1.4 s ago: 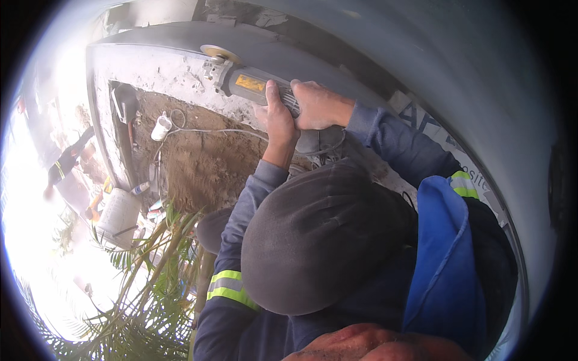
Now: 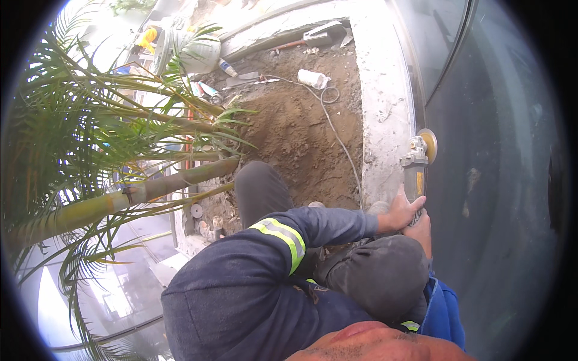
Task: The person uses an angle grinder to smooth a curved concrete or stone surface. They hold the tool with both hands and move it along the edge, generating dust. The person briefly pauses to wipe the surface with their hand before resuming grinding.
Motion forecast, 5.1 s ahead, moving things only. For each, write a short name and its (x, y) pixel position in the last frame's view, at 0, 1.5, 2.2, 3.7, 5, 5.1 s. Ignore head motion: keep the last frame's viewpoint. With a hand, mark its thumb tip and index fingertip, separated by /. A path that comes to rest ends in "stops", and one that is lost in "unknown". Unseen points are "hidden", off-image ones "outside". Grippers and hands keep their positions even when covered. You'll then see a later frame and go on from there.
grey angle grinder with yellow label: (416, 173) (408, 170) (403, 136) (303, 135) (291, 164) (288, 175)
left hand: (422, 197)/(411, 183) (412, 189)/(406, 180) (413, 155)/(410, 149) (317, 142)/(320, 140) (301, 167)/(304, 171) (299, 179)/(301, 181)
right hand: (398, 220)/(412, 212) (395, 221)/(407, 211) (394, 189)/(410, 181) (407, 118)/(408, 120) (372, 206)/(386, 209) (312, 224)/(328, 211)

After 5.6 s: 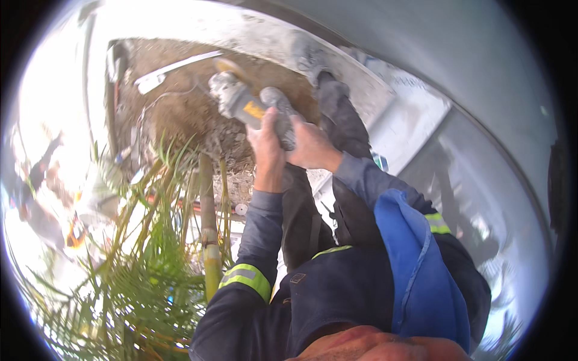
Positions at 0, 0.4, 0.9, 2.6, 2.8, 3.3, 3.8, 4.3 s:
grey angle grinder with yellow label: (250, 107) (253, 120) (266, 109) (239, 49) (255, 40) (261, 44) (256, 15) (242, 14)
left hand: (267, 108)/(264, 105) (262, 120)/(270, 119) (271, 105)/(282, 105) (252, 39)/(246, 48) (269, 32)/(265, 39) (272, 37)/(268, 41) (272, 13)/(269, 16) (253, 12)/(251, 13)
right hand: (285, 152)/(292, 124) (294, 161)/(297, 139) (308, 148)/(309, 122) (279, 60)/(280, 51) (294, 59)/(294, 49) (295, 64)/(293, 48) (288, 38)/(288, 26) (273, 34)/(270, 21)

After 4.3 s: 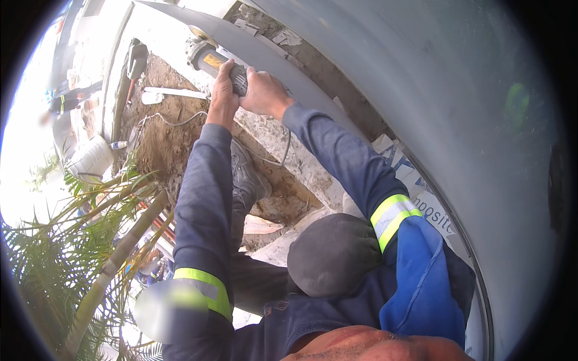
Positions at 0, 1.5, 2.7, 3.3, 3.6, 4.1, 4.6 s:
grey angle grinder with yellow label: (214, 61) (227, 67) (223, 64) (222, 64) (220, 62) (230, 70) (222, 64)
left hand: (231, 60)/(234, 61) (239, 67)/(243, 66) (238, 64)/(247, 65) (238, 64)/(246, 66) (235, 63)/(244, 65) (246, 71)/(253, 72) (238, 65)/(247, 66)
right hand: (242, 97)/(251, 78) (256, 106)/(260, 86) (252, 103)/(257, 84) (251, 104)/(257, 85) (248, 102)/(253, 85) (260, 112)/(265, 91) (251, 104)/(256, 86)

